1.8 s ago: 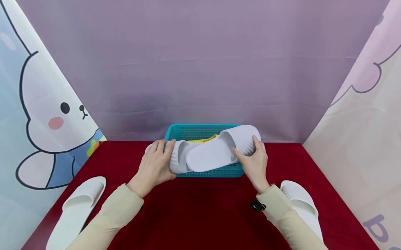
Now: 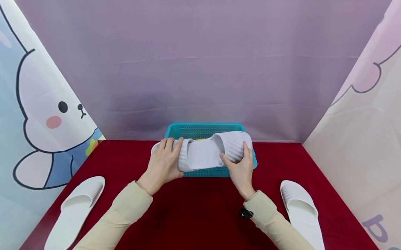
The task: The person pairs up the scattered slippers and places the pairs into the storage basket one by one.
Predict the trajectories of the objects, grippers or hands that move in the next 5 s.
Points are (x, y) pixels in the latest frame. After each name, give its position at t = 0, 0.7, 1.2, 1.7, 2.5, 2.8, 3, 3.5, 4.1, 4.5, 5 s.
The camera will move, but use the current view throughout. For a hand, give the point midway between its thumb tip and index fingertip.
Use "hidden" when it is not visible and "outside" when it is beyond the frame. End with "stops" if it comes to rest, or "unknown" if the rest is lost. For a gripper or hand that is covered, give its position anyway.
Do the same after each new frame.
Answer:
lavender ribbed slipper: (185, 155) (191, 156) (191, 157) (192, 157) (195, 159) (195, 158) (194, 160) (193, 165) (192, 169) stops
lavender ribbed slipper: (219, 151) (219, 150) (218, 151) (218, 152) (217, 153) (217, 154) (215, 156) (215, 164) (215, 167) stops
left hand: (183, 156) (188, 156) (187, 159) (189, 159) (191, 160) (192, 160) (190, 161) (188, 166) (188, 170) stops
right hand: (233, 147) (230, 148) (230, 148) (229, 149) (224, 153) (224, 154) (223, 156) (223, 167) (222, 170) stops

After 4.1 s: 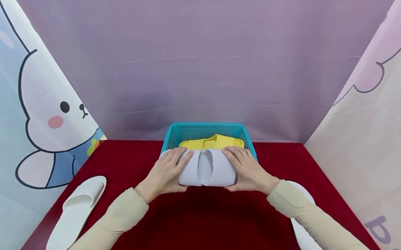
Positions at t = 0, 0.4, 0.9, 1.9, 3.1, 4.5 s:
lavender ribbed slipper: (193, 169) (195, 169) (195, 169) (194, 172) (207, 157) (203, 143)
lavender ribbed slipper: (216, 167) (217, 168) (216, 169) (215, 172) (234, 163) (223, 145)
left hand: (189, 170) (191, 170) (191, 170) (190, 174) (158, 154) (163, 154)
right hand: (223, 170) (224, 171) (222, 172) (218, 174) (237, 165) (226, 144)

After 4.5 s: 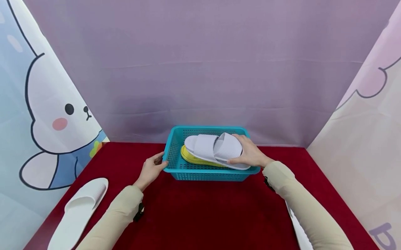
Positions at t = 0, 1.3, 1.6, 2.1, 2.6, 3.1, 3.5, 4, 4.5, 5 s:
lavender ribbed slipper: (205, 147) (204, 161) stops
lavender ribbed slipper: (226, 149) (227, 161) stops
white ribbed slipper: (297, 224) (297, 224) (297, 224) (297, 224) (297, 224) (297, 224) (297, 224) (297, 224) (298, 223) (287, 216)
left hand: (165, 157) (164, 156) (164, 157) (164, 157) (153, 159) (151, 175) (137, 193) (100, 192) (86, 199) (84, 197)
right hand: (228, 148) (229, 146) (230, 147) (235, 149) (249, 148) (263, 163) (276, 180) (280, 190) (281, 195) (291, 200)

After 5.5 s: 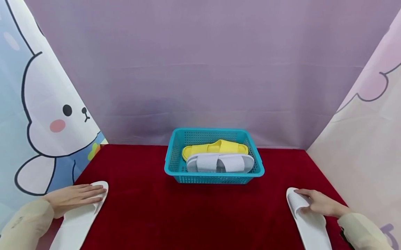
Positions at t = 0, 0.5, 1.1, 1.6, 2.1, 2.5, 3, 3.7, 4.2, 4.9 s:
white ribbed slipper: (79, 215) (82, 215) (91, 213) (91, 214) (104, 208) (120, 209) (135, 210) (157, 210) (171, 205) (186, 194)
white ribbed slipper: (310, 220) (313, 223) (313, 226) (311, 226) (317, 226) (311, 224) (304, 218) (305, 209) (307, 199) (301, 189)
left hand: (85, 206) (85, 204) (92, 204) (88, 205) (98, 204) (113, 206) (128, 206) (147, 207) (161, 203) (173, 193)
right hand: (297, 202) (297, 203) (297, 203) (298, 204) (298, 199) (295, 192) (293, 187) (295, 181) (297, 173) (293, 163)

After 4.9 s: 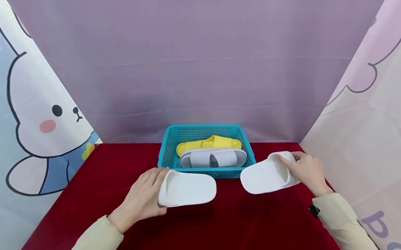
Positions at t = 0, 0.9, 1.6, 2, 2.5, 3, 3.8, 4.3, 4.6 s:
white ribbed slipper: (177, 189) (186, 181) (192, 176) (195, 175) (198, 174) (197, 173) (194, 172) (190, 171) (190, 171)
white ribbed slipper: (273, 173) (262, 167) (251, 166) (246, 165) (243, 164) (236, 164) (225, 165) (221, 165) (220, 166)
left hand: (166, 189) (176, 180) (183, 176) (187, 175) (191, 174) (193, 172) (195, 172) (191, 171) (190, 171)
right hand: (284, 156) (273, 151) (263, 148) (258, 147) (254, 148) (248, 146) (238, 148) (234, 152) (233, 154)

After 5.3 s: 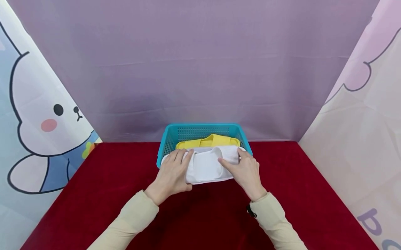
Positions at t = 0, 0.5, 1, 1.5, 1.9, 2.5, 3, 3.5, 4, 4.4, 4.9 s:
white ribbed slipper: (190, 168) (192, 167) (191, 167) (191, 165) (192, 164) (194, 165) (188, 169) (187, 174) (187, 175) (188, 175) (191, 178)
white ribbed slipper: (217, 164) (216, 162) (214, 160) (214, 158) (213, 158) (212, 160) (208, 166) (210, 173) (208, 174) (209, 174) (211, 177)
left hand: (192, 169) (194, 168) (193, 167) (193, 166) (194, 165) (195, 165) (189, 169) (189, 174) (190, 175) (191, 175) (193, 178)
right hand: (226, 156) (225, 154) (224, 155) (223, 153) (222, 153) (220, 157) (218, 166) (217, 175) (214, 175) stops

